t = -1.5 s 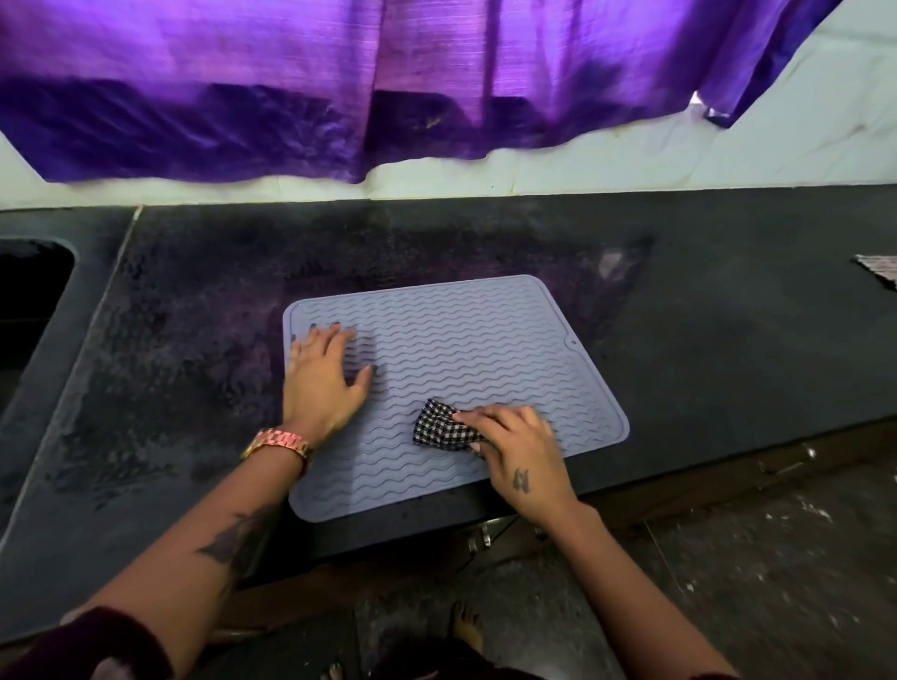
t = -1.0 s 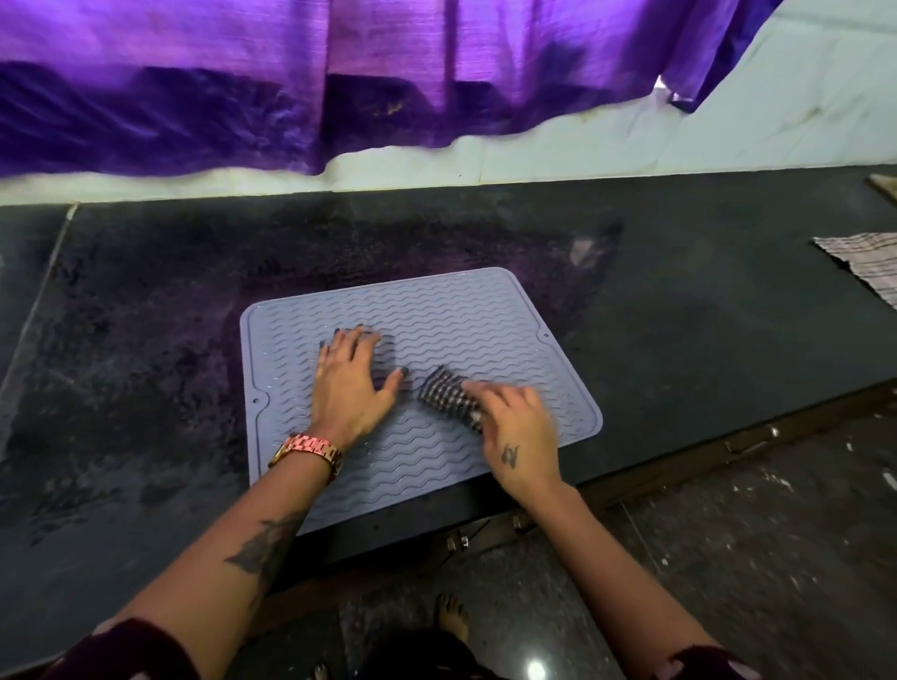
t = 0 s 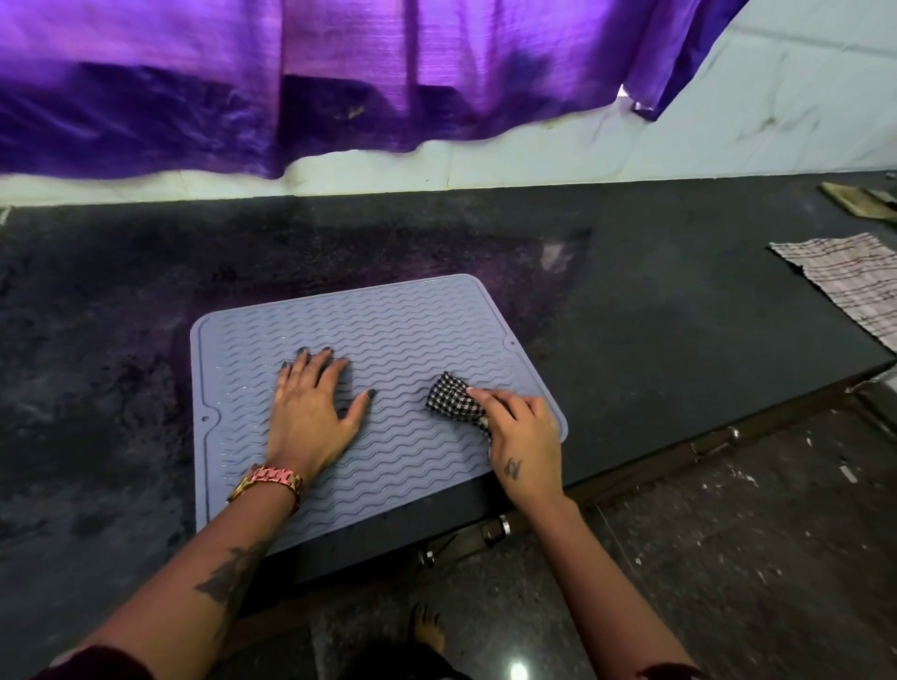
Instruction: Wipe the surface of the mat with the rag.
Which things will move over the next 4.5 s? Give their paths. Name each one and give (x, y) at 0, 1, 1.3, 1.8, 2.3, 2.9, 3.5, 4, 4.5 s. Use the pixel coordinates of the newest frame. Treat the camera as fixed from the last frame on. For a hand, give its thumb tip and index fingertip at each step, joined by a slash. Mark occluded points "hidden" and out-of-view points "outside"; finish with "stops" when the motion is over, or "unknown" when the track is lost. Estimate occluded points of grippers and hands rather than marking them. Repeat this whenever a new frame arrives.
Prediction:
black and white checkered rag: (458, 401) (501, 388) (520, 370) (545, 357) (503, 383) (541, 388) (527, 387) (525, 383) (460, 392)
right hand: (493, 423)/(476, 389) (514, 401)/(512, 374) (529, 388)/(534, 361) (547, 363)/(545, 343) (512, 380)/(504, 360) (536, 390)/(553, 381) (522, 404)/(537, 392) (518, 388)/(547, 378) (464, 408)/(472, 385)

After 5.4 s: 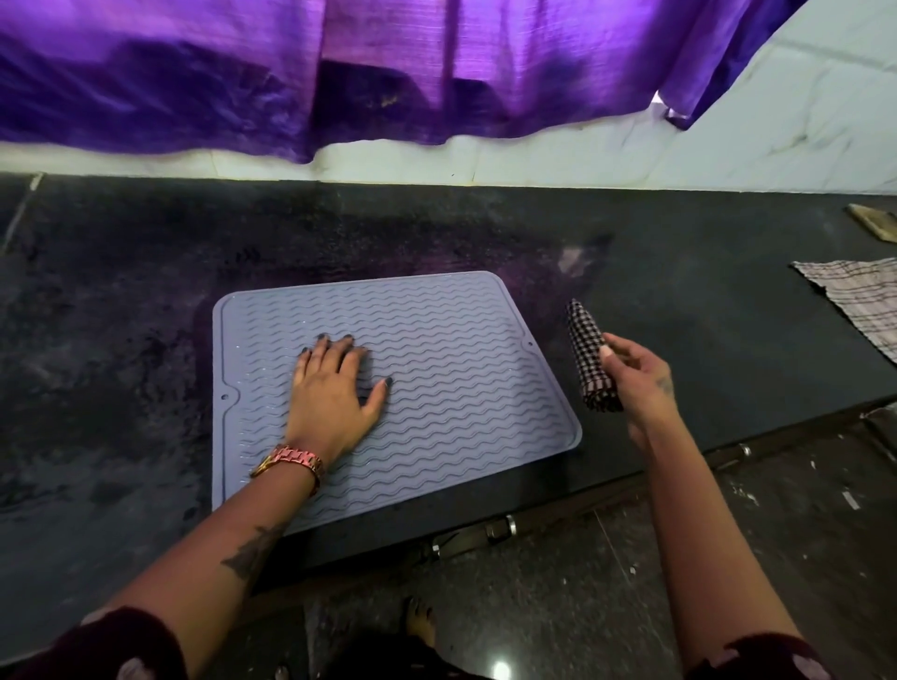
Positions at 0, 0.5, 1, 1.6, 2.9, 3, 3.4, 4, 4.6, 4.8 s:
black and white checkered rag: (590, 358) (566, 381) (519, 330) (524, 323) (473, 286) (448, 291) (483, 280) (489, 283) (377, 288) (323, 290)
left hand: (385, 377)/(360, 346) (386, 376)/(361, 346) (385, 377)/(361, 347) (387, 376)/(361, 347) (386, 378)/(357, 340) (383, 377)/(360, 340) (241, 371)/(215, 358) (214, 369)/(209, 349) stops
right hand: (598, 353)/(600, 338) (566, 392)/(582, 375) (519, 341)/(527, 323) (527, 326)/(537, 311) (478, 303)/(475, 270) (454, 306)/(446, 273) (488, 299)/(487, 270) (484, 306)/(491, 279) (370, 313)/(379, 275) (316, 321)/(326, 276)

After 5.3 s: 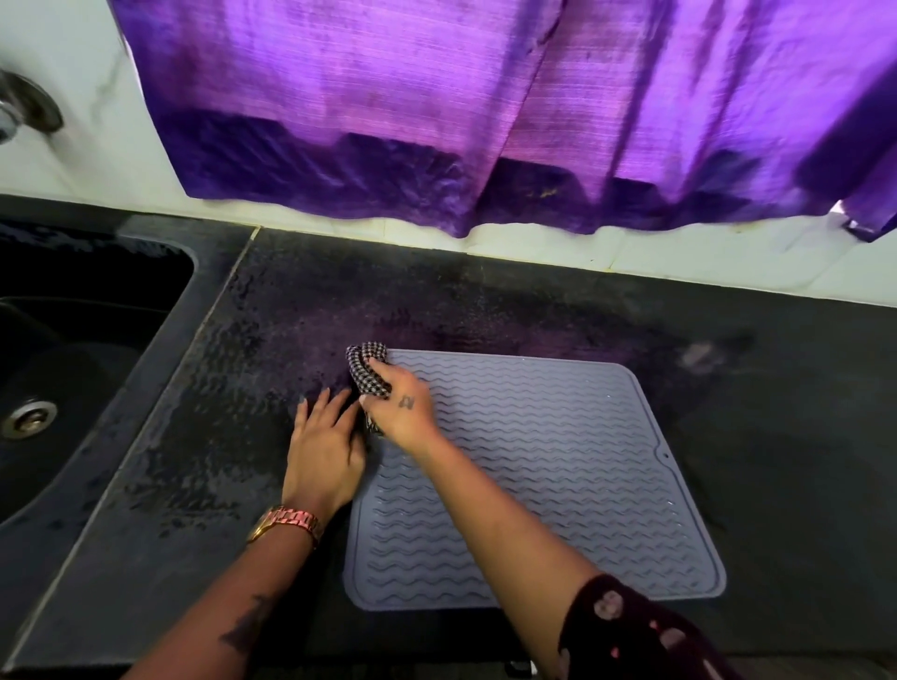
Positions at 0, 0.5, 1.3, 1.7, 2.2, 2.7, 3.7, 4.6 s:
black and white checkered rag: (369, 374) (671, 429) (461, 404) (379, 400) (619, 443) (664, 462) (372, 486) (640, 524)
left hand: (357, 431)/(358, 395) (355, 429)/(358, 398) (354, 432)/(358, 395) (351, 437)/(353, 395) (350, 433)/(347, 393) (352, 436)/(346, 403) (336, 417)/(345, 399) (358, 438)/(355, 410)
right hand: (361, 395)/(371, 359) (663, 457)/(676, 423) (461, 430)/(460, 387) (377, 440)/(367, 396) (630, 437)/(607, 427) (657, 476)/(680, 463) (359, 490)/(371, 452) (635, 555)/(647, 520)

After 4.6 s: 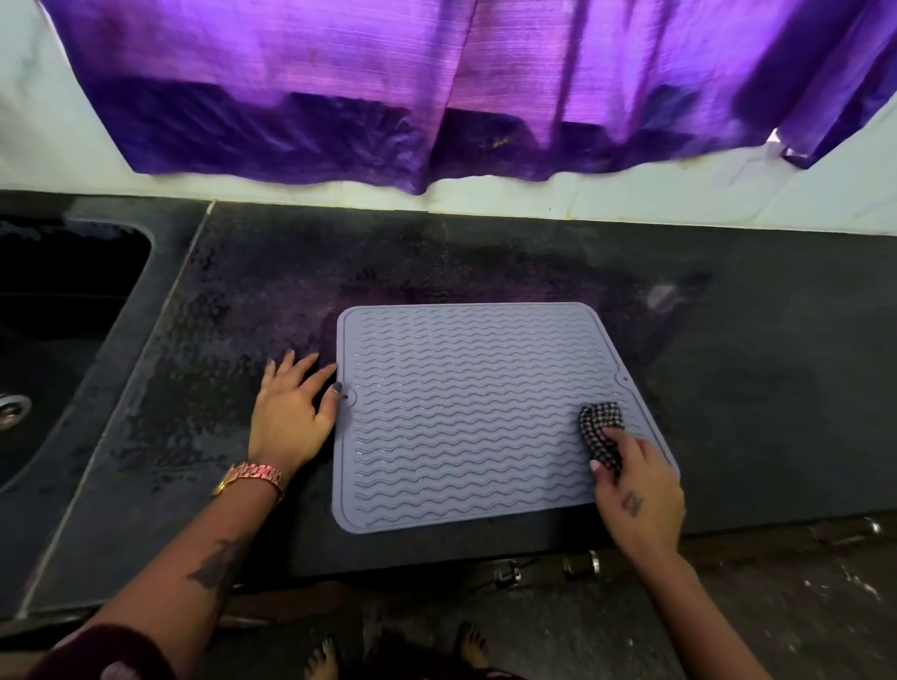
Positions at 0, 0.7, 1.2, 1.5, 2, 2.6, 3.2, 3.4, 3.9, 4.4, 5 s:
black and white checkered rag: (601, 436) (345, 471) (442, 385) (409, 350) (369, 338) (364, 311) (367, 317) (367, 341) (372, 356) (372, 410) (370, 456)
left hand: (334, 387)/(330, 365) (325, 382)/(327, 365) (322, 377)/(321, 361) (326, 375)/(320, 360) (326, 372)/(322, 358) (327, 371)/(322, 358) (326, 372)/(322, 358) (326, 372)/(322, 358) (326, 371)/(321, 356) (323, 371)/(319, 357) (331, 379)/(319, 360)
right hand: (597, 462)/(607, 432) (335, 497)/(342, 446) (444, 361)/(419, 376) (401, 355)/(394, 336) (378, 351)/(372, 308) (394, 319)/(362, 288) (416, 326)/(365, 290) (417, 362)/(362, 326) (430, 364)/(370, 335) (434, 416)/(372, 385) (435, 470)/(370, 443)

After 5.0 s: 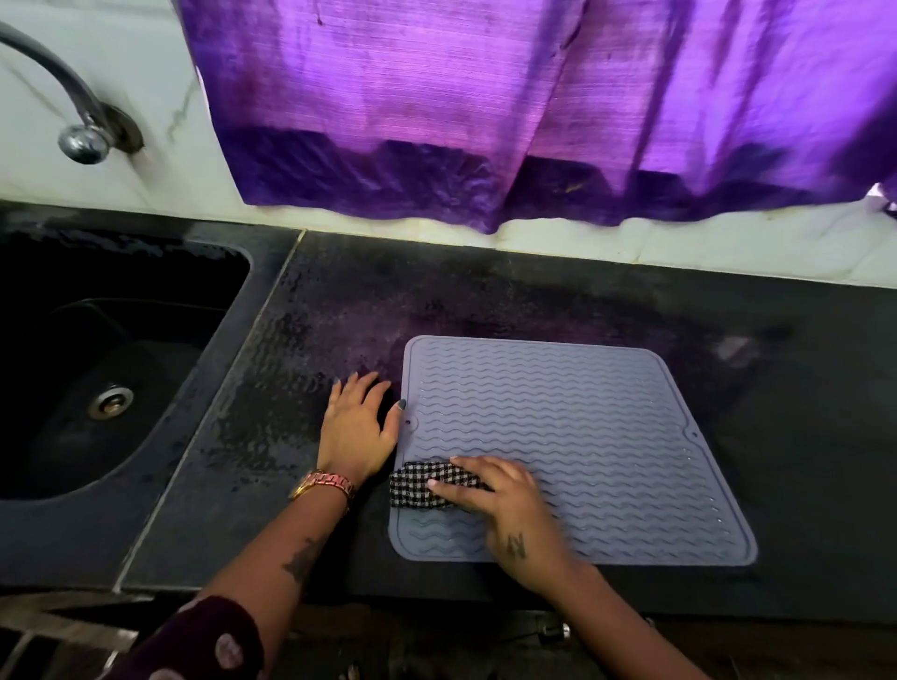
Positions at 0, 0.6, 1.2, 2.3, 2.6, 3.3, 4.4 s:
black and white checkered rag: (429, 484) (435, 554) (531, 554) (527, 418) (525, 402) (514, 381) (575, 356)
right hand: (490, 506)/(430, 471) (492, 576)/(439, 544) (587, 554)/(538, 543) (575, 424)/(536, 400) (573, 409)/(532, 380) (541, 384)/(507, 359) (601, 373)/(580, 344)

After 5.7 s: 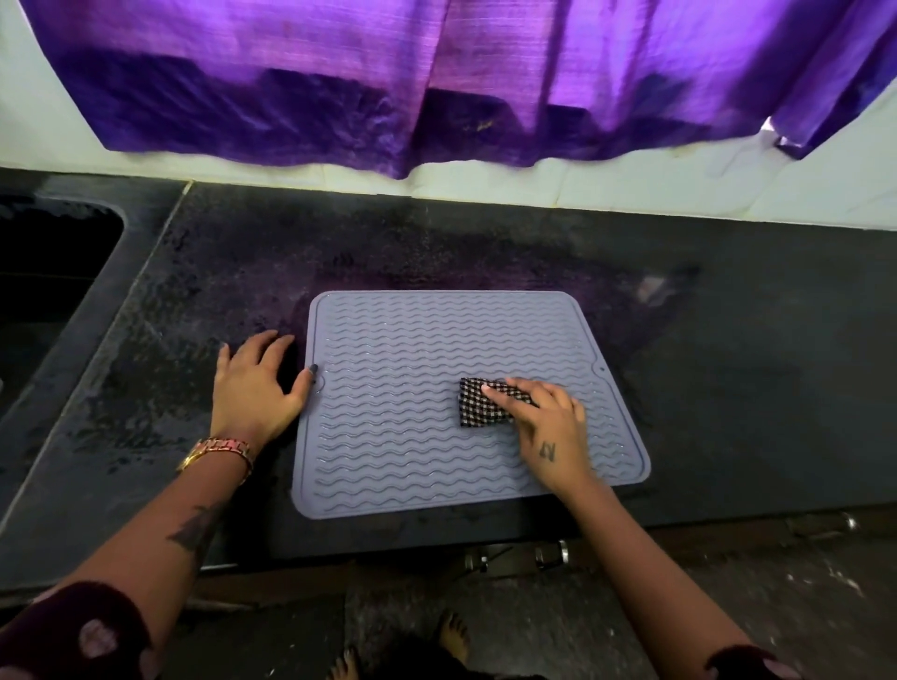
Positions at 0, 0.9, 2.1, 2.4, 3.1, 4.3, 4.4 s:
black and white checkered rag: (491, 402) (528, 485) (544, 425) (535, 395) (522, 350) (512, 307) (514, 305)
left hand: (312, 370)/(287, 341) (325, 373)/(292, 346) (449, 370)/(423, 331) stops
right hand: (515, 415)/(487, 385) (565, 505)/(525, 471) (592, 431)/(550, 407) (577, 404)/(538, 377) (558, 364)/(520, 335) (549, 308)/(513, 287) (553, 314)/(516, 288)

